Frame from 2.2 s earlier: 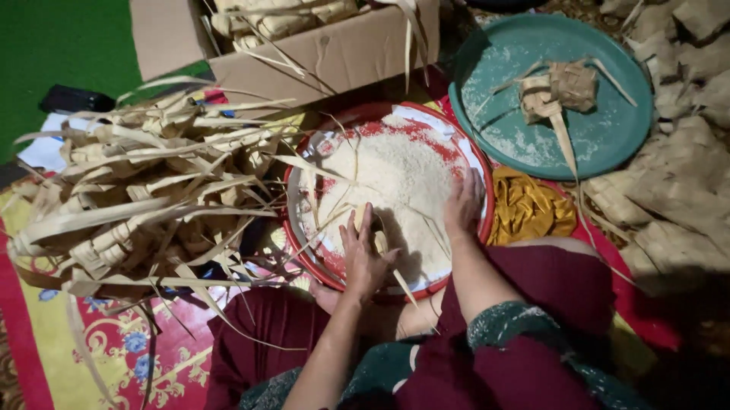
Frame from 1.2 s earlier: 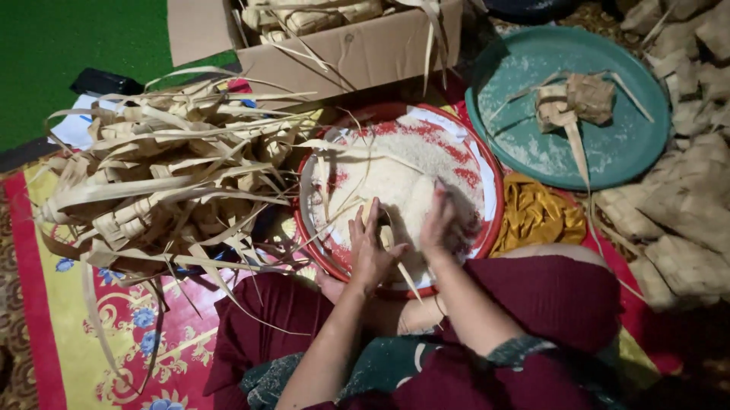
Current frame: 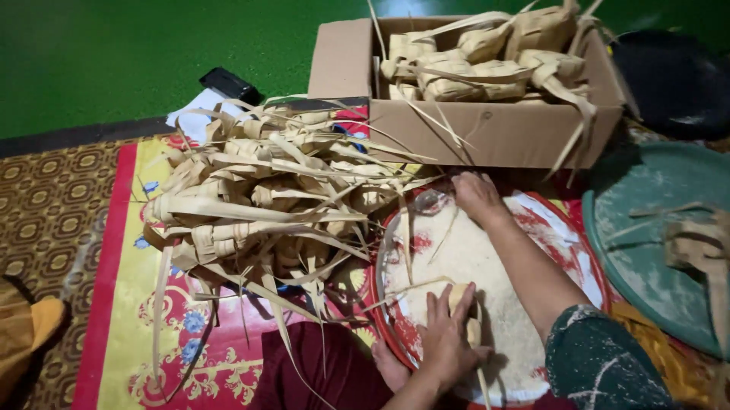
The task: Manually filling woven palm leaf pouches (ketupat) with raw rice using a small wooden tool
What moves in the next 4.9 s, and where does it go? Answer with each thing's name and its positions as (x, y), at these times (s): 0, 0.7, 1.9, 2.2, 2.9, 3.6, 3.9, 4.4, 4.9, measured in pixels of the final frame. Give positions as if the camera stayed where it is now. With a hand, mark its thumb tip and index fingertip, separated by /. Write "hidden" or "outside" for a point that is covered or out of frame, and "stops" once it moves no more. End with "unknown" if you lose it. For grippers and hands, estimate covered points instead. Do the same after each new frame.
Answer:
woven palm leaf pouch: (464, 312) (463, 308) (460, 304) stops
right hand: (458, 187)/(456, 186) (473, 196)/(478, 176) (566, 232)/(546, 247) (579, 263)/(555, 263) (565, 247)/(545, 261) (532, 282)/(532, 295) (544, 267)/(525, 259) (574, 238)/(544, 241) (536, 261)/(518, 263)

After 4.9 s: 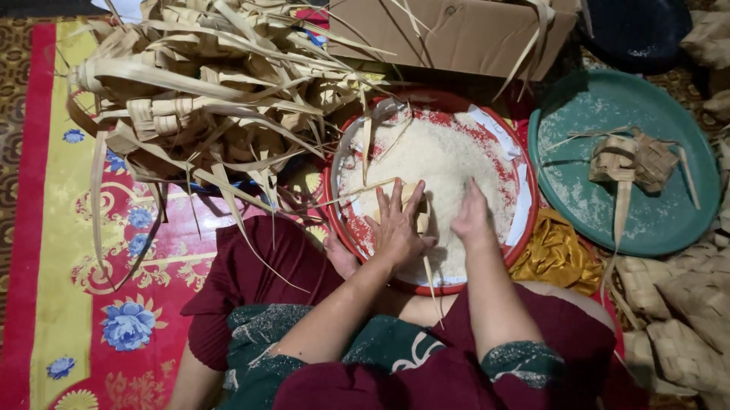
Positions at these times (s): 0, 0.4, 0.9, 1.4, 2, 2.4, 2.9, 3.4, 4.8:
right hand: (481, 177)/(464, 183) (504, 141)/(486, 147) (487, 164)/(477, 174) (476, 189)/(460, 184) (519, 136)/(489, 141) (489, 173)/(475, 186) (495, 142)/(477, 151) (500, 129)/(473, 139) (473, 158)/(470, 158)

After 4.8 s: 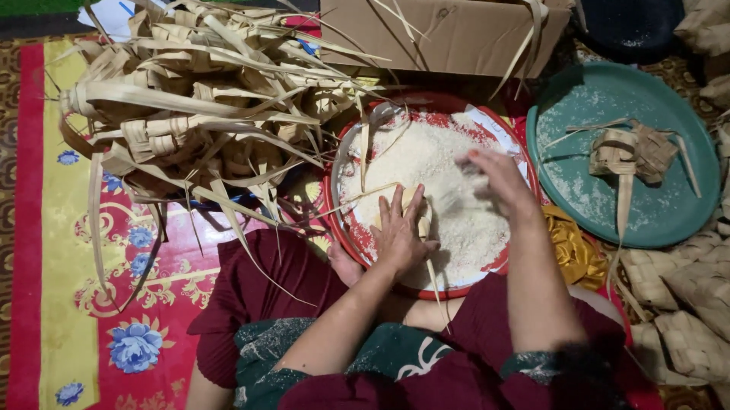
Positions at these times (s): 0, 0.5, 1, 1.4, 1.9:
right hand: (469, 155)/(467, 156) (470, 207)/(461, 203) (498, 142)/(482, 150) (459, 178)/(449, 176) (422, 220)/(423, 194)

